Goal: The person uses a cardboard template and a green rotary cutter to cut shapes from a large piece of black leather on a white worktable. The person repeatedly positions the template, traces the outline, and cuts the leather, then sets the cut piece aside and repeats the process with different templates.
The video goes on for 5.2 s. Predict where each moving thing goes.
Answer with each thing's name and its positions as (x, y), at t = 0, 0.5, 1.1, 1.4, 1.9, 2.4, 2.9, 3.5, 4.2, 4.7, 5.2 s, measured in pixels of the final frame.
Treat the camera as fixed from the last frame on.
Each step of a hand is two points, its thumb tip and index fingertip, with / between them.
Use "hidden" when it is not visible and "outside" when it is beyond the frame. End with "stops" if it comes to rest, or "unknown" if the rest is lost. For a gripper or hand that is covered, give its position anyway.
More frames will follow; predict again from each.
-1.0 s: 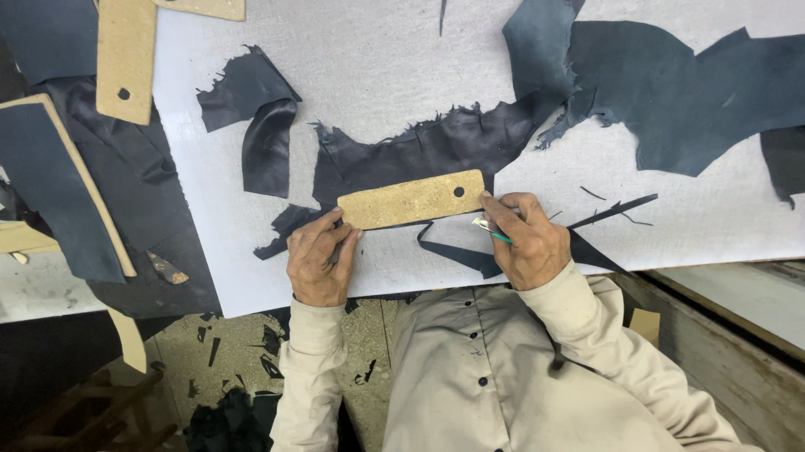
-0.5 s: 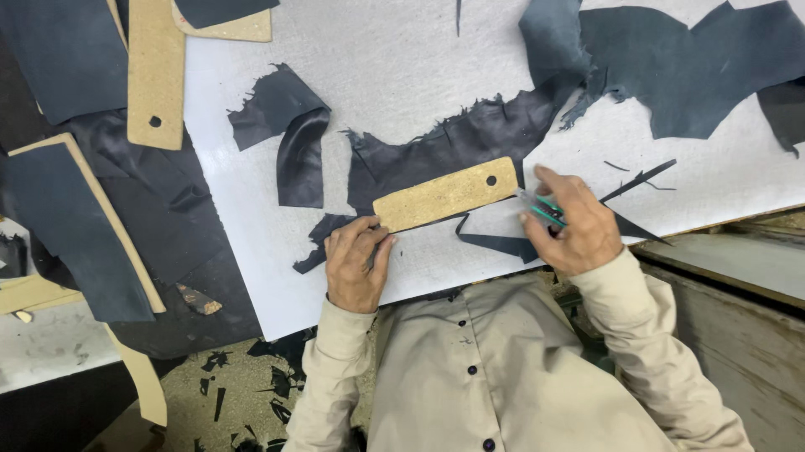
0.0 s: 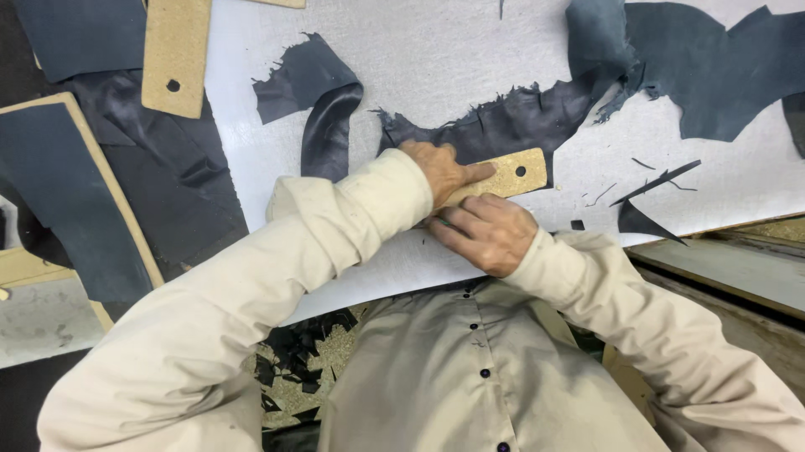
rectangular cardboard template with hole: (483, 180) (483, 180) (483, 180) (483, 180) (483, 180) (483, 180) (483, 180) (483, 180) (483, 180) (483, 228) (440, 254)
green-handled cutter: (593, 195) (622, 186) (576, 198) (554, 173) (542, 172) (523, 176) (503, 181) (583, 214) (591, 222) (596, 228) (543, 201)
left hand: (441, 206)/(489, 170) (424, 196)/(488, 175) (506, 250)/(504, 183) (526, 270)/(518, 174) (519, 276)/(514, 180) (542, 287)/(504, 202) (534, 300)/(500, 219) (498, 257)/(489, 193) (470, 184)/(511, 168) (451, 256)/(478, 219) (410, 294)/(405, 242)
right hand: (461, 240)/(435, 222) (539, 198)/(521, 188) (569, 196)/(575, 178) (551, 182)/(561, 159) (549, 200)/(549, 177) (474, 189)/(460, 171) (432, 211)/(415, 189) (572, 209)/(576, 190) (415, 241)/(412, 221) (556, 206)/(576, 184) (508, 193)/(539, 169)

